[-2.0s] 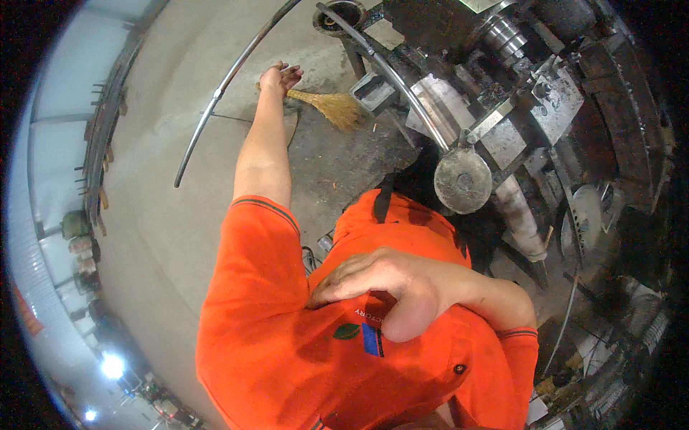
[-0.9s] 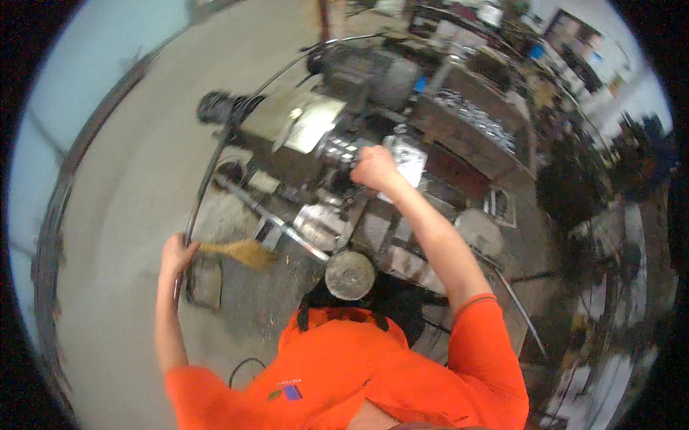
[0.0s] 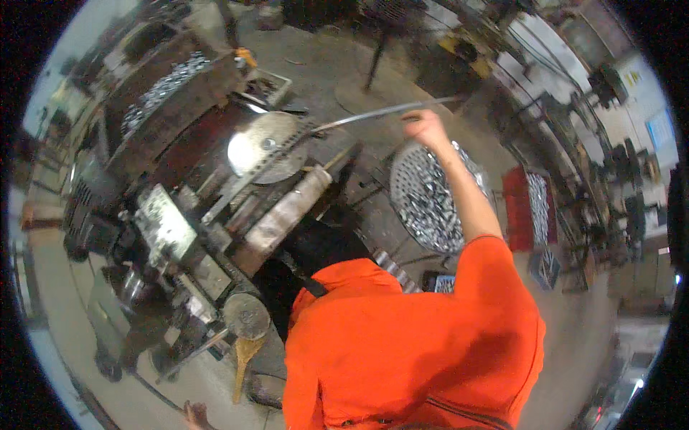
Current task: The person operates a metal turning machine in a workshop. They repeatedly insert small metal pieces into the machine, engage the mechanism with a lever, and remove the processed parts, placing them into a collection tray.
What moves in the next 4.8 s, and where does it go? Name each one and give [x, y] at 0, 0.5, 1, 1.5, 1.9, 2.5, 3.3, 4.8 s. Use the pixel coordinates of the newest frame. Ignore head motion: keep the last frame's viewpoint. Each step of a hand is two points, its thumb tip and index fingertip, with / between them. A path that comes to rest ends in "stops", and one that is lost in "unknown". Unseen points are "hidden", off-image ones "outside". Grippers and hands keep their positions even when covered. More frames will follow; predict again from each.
long steel clamping lever: [172, 404] [173, 406] [181, 404] outside outside [211, 421] outside [189, 426]
steel feed lever with large disc: [382, 112] [382, 112] [382, 112] [382, 112] [382, 112] [382, 112] [382, 112] [351, 185]
small metal fitting: hidden hidden hidden [209, 263] [203, 286] [150, 251] [149, 252] [153, 259]
left hand: [190, 407]/[191, 403] [175, 393]/[176, 390] [196, 405]/[189, 407] [192, 280]/[216, 267] [201, 301]/[206, 301] [239, 417]/[238, 426] outside [173, 359]/[178, 359]
right hand: [399, 129]/[395, 121] [426, 185]/[428, 181] [414, 167]/[416, 163] [242, 276]/[214, 284] [229, 298]/[211, 299] [157, 261]/[156, 255] [149, 261]/[150, 253] [386, 201]/[390, 198]

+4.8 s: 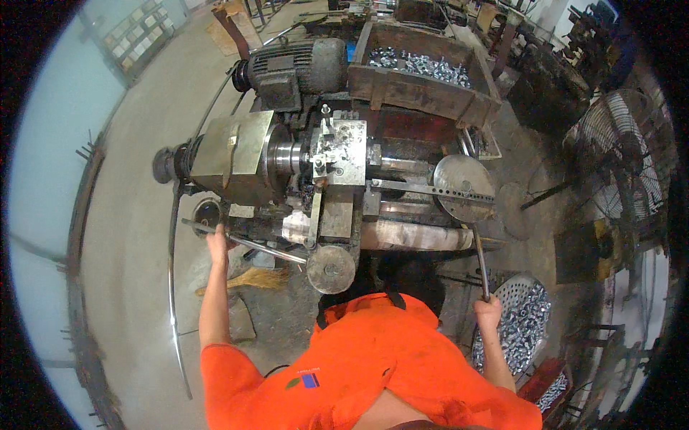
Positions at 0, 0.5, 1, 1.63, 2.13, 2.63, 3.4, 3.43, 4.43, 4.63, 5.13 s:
long steel clamping lever: [171, 274] [171, 274] [171, 274] [171, 274] [171, 274] [174, 264] [191, 269] [191, 266] [178, 248] [179, 236] [180, 235]
steel feed lever with large disc: [482, 269] [482, 268] [538, 239] stops
left hand: [222, 223]/[224, 227] [220, 223]/[225, 230] [217, 226]/[227, 232] [270, 258]/[261, 257] [226, 256]/[220, 251] [173, 280]/[177, 292] [203, 288]/[197, 298] [204, 291]/[198, 299] [189, 251]/[191, 252] [194, 243]/[196, 246] [191, 242]/[193, 246]
right hand: [480, 302]/[483, 303] [480, 301]/[486, 296] [518, 236]/[534, 221] [467, 269]/[470, 258] [385, 179]/[380, 161] [307, 169]/[310, 162] [310, 167]/[312, 162] [309, 166]/[312, 160] [534, 255]/[536, 247] [538, 314]/[541, 315] [513, 324]/[516, 322]

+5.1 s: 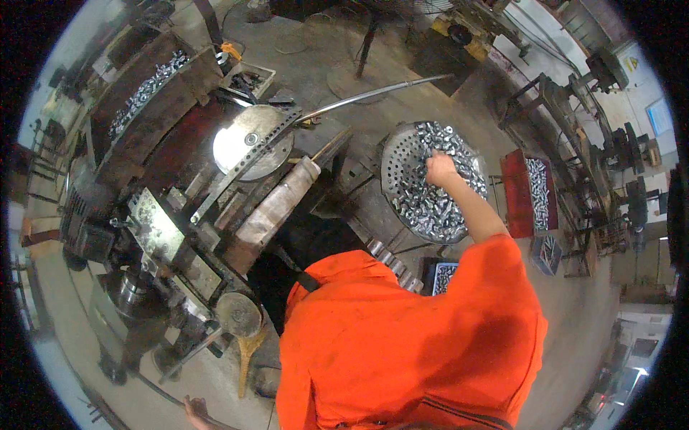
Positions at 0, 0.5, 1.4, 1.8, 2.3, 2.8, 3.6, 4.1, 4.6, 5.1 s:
long steel clamping lever: [172, 399] [199, 428] [199, 428] [199, 428] [202, 414] [204, 411] [206, 418] [202, 424] [184, 423] [199, 424]
steel feed lever with large disc: [374, 92] [374, 92] [374, 92] [374, 92] [374, 92] [374, 92] [374, 92] [374, 92] [374, 92] [360, 105]
small metal fitting: hidden [300, 178] [178, 296] [164, 302] [145, 265] [145, 270] [143, 269] [145, 264] [140, 272] [140, 272]
left hand: [183, 393]/[187, 392] [169, 353]/[161, 346] [175, 297]/[169, 270] [161, 349]/[158, 332] [231, 410]/[229, 417] [233, 410]/[230, 419] outside outside [195, 421]/[188, 420] [218, 351]/[213, 348]
right hand: [431, 171]/[433, 166] [320, 188]/[314, 183] [224, 298]/[193, 301] [206, 295]/[179, 302] [159, 262]/[155, 260] [158, 265]/[154, 267] [157, 266]/[154, 260] [157, 262]/[156, 257] [155, 258]/[145, 257] [298, 135]/[286, 126]

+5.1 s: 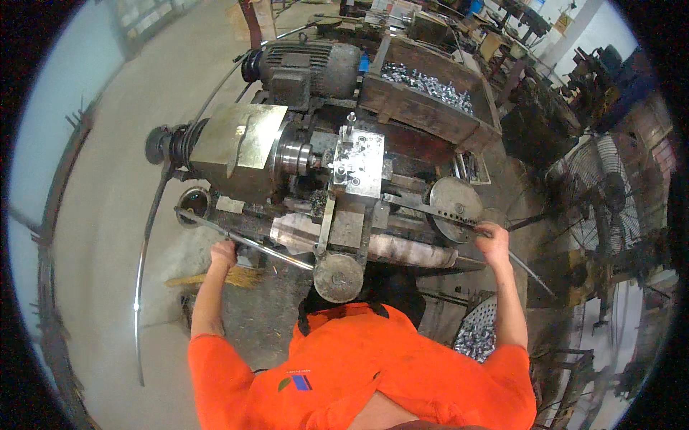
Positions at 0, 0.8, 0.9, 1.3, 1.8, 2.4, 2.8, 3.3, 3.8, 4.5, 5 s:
long steel clamping lever: [142, 258] [142, 258] [142, 258] [142, 258] [142, 258] [142, 258] [142, 258] [148, 264] [172, 257] [163, 237] [153, 225]
steel feed lever with large disc: [521, 264] [473, 283] [468, 284] [465, 282] [511, 261] [518, 265] stops
left hand: [231, 256]/[229, 249] [207, 217]/[204, 218] [206, 217]/[202, 218] [207, 217]/[205, 222] [210, 216]/[215, 225] [252, 253]/[244, 253] [242, 261]/[232, 256] [140, 268]/[140, 274] [184, 290]/[176, 300] [175, 258]/[174, 253] [167, 243]/[170, 240]
right hand: [480, 239]/[479, 225] [470, 311]/[475, 311] [461, 315]/[466, 314] [457, 318]/[460, 314] [506, 270]/[519, 257] [452, 288]/[456, 278] [455, 244]/[456, 230] [318, 174]/[317, 166] [318, 174]/[325, 166] [477, 228]/[478, 211] [481, 332]/[485, 331]

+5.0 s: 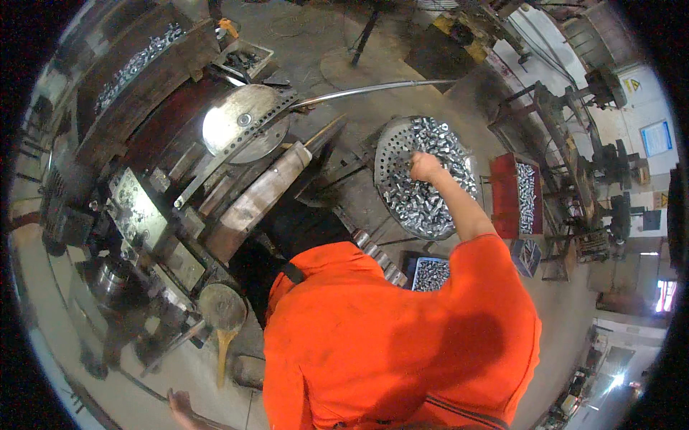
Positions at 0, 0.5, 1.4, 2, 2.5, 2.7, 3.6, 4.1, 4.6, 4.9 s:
long steel clamping lever: [154, 393] [158, 396] [195, 411] [189, 405] [172, 425] [180, 421] stops
steel feed lever with large disc: [371, 88] [371, 88] [371, 88] [371, 88] [371, 88] [371, 88] [362, 115] [344, 162] [355, 132] [372, 90]
steel tool post block: [140, 210] [140, 210] [140, 210] [140, 210] [140, 210] [140, 210] [155, 195] [140, 212] [144, 210] [155, 192]
small metal fitting: [412, 159] [335, 177] [122, 251] stops
left hand: [169, 391]/[169, 386] [169, 388]/[173, 387] [231, 410]/[234, 415] [221, 411]/[223, 416] outside [192, 372]/[192, 373] [152, 359]/[162, 356] [155, 352]/[154, 350] [156, 353]/[165, 354] [156, 355]/[164, 350]
right hand: [414, 168]/[417, 163] [411, 160]/[413, 160] [133, 256]/[128, 246] [120, 252]/[121, 246] [119, 253]/[118, 246] [167, 195]/[160, 193] [394, 129]/[398, 122] [378, 194]/[382, 189] [389, 147]/[391, 130] [366, 100]/[366, 75]

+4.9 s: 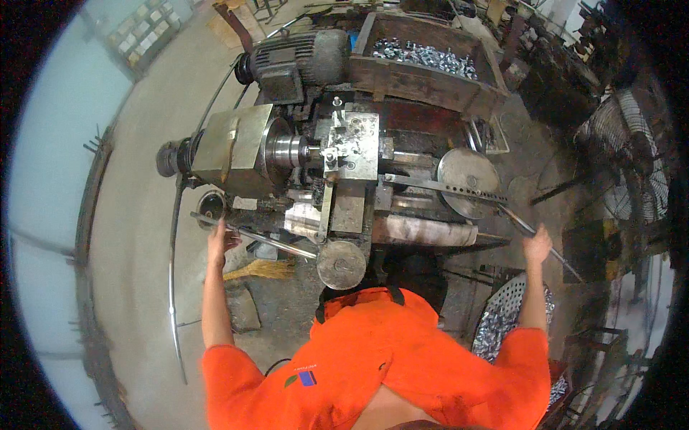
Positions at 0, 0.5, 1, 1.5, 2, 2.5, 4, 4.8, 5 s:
long steel clamping lever: [172, 263] [172, 263] [172, 263] [172, 263] [172, 263] [173, 264] [179, 240] [193, 244] [193, 246]
small metal fitting: hidden hidden hidden hidden hidden hidden [534, 294] [530, 286] [539, 267]
left hand: [220, 223]/[228, 228] [244, 241]/[244, 241] [248, 245]/[241, 241] [270, 249]/[263, 255] [262, 256]/[254, 254] [170, 279]/[169, 287] [188, 254]/[189, 251] [202, 255]/[204, 257] [202, 257]/[204, 260]
right hand: [529, 241]/[543, 225] [367, 293]/[357, 288] [372, 291]/[371, 285] [399, 291]/[398, 279] [419, 225]/[406, 211] [306, 166]/[308, 156] [530, 297]/[536, 295] [527, 287]/[531, 287] [533, 268]/[532, 269]

